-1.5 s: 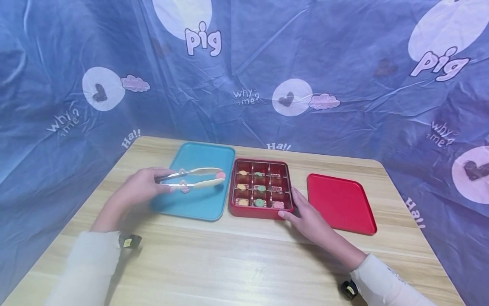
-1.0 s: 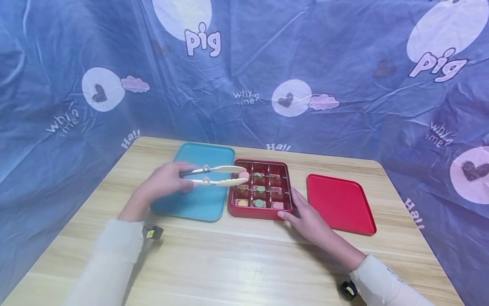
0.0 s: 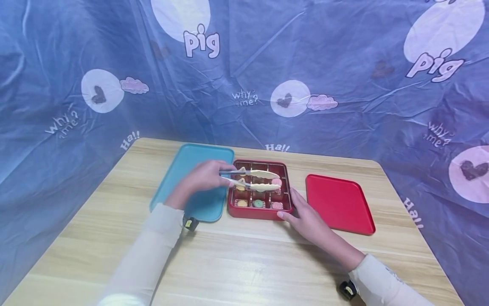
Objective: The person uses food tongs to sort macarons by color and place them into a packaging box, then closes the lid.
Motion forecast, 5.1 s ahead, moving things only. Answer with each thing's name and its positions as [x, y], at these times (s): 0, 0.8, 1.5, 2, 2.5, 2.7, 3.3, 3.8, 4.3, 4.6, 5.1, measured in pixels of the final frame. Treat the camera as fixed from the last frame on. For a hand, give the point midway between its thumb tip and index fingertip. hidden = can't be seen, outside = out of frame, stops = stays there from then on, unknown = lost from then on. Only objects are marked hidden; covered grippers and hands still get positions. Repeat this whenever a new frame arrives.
cream and metal food tongs: [245, 177] [246, 176] [223, 173] [197, 177] [174, 185] [169, 187] [153, 196] [149, 198] [149, 199] [149, 199] [157, 191]
pink macaron: [185, 188] [185, 188] [185, 188] [185, 188] [185, 188] [185, 188] [185, 188] [185, 188] [186, 189] [186, 189] [195, 183]
left hand: [240, 178] [241, 176] [216, 174] [191, 180] [167, 187] [160, 189] [144, 198] [140, 200] [140, 203] [140, 203] [149, 194]

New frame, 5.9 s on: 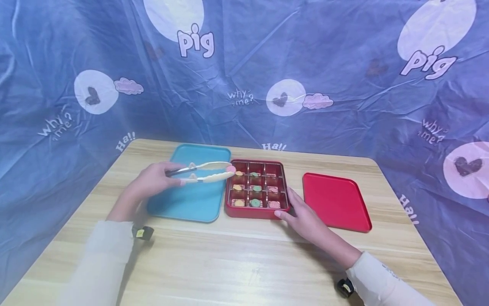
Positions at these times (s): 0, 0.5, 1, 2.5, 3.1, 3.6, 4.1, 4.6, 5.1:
cream and metal food tongs: [195, 172] [219, 166] [236, 163] [244, 163] [232, 160] [213, 158] [177, 161] [148, 164] [138, 171]
pink macaron: [231, 170] [252, 166] [267, 166] [272, 175] stops
left hand: [188, 175] [211, 167] [232, 164] [238, 162] [227, 160] [208, 160] [173, 163] [141, 169] [134, 178]

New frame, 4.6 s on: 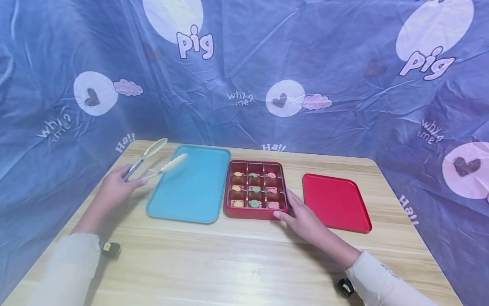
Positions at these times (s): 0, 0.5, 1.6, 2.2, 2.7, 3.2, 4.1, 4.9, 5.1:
cream and metal food tongs: [147, 165] [137, 172] [134, 176] stops
left hand: [141, 170] [133, 179] [127, 183] [144, 167] [263, 196] [310, 221] [321, 219] stops

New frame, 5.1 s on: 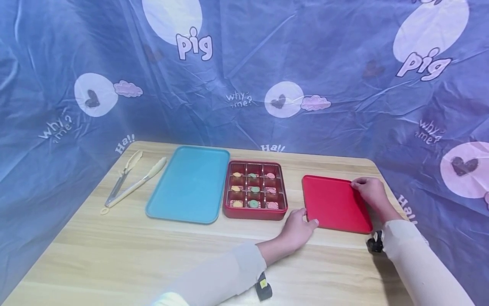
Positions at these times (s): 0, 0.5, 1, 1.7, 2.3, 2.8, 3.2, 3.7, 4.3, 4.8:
red square box lid: [336, 204] [338, 203] [341, 202] [343, 195] [329, 184] [298, 173] [285, 166] [277, 159] [272, 146] [263, 158]
left hand: [320, 216] [320, 215] [323, 215] [318, 207] [302, 196] [270, 190] [257, 182] [249, 178] [237, 159] [233, 141]
right hand: [360, 185] [364, 184] [364, 185] [370, 175] [360, 162] [332, 149] [321, 140] [315, 132] [316, 118] [303, 152]

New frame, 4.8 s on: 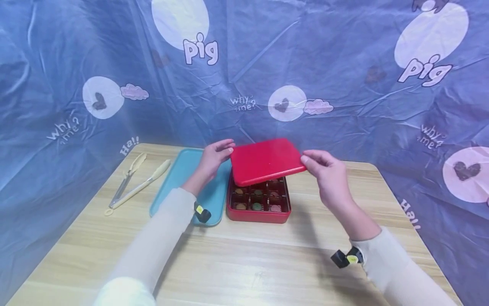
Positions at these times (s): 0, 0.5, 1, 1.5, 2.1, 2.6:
red square box lid: [267, 161] [259, 173] [258, 182] [258, 184] stops
left hand: [237, 144] [240, 148] [241, 156] [241, 159] stops
right hand: [307, 154] [295, 183] [292, 196] [291, 199] [292, 202] [290, 203]

